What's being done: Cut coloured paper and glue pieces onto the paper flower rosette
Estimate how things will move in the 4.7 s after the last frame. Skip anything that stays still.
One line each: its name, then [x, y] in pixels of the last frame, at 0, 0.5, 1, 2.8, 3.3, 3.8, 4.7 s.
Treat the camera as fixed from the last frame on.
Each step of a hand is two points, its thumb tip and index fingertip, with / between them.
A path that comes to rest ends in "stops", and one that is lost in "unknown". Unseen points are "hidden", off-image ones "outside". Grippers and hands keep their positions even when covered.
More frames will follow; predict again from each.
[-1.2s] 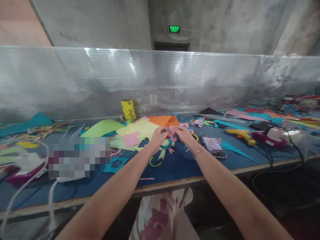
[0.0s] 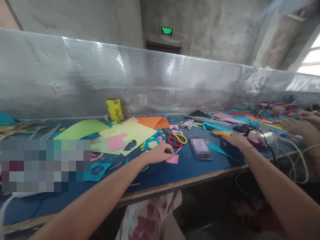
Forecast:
small pink paper piece: [173, 159] [172, 162] [173, 162] [173, 158] [164, 132] [155, 127] [167, 127]
yellow hot glue gun: hidden [216, 127] [188, 149] [197, 137] [225, 137] stops
left hand: [172, 156]/[173, 157] [171, 159]/[171, 161] [172, 159]/[173, 161] [174, 155]/[172, 158] [163, 133]/[160, 136] [154, 128]/[153, 130] [159, 149]/[155, 138]

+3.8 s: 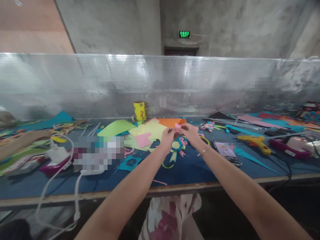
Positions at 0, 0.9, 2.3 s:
small pink paper piece: [178, 127] [189, 128] [191, 127]
blue and yellow paper flower rosette: [177, 145] [182, 143] [183, 139]
left hand: [177, 128]/[176, 131] [182, 148]/[178, 138] [181, 134]/[177, 130]
right hand: [179, 129]/[180, 129] [189, 130]/[189, 127] [191, 129]/[190, 126]

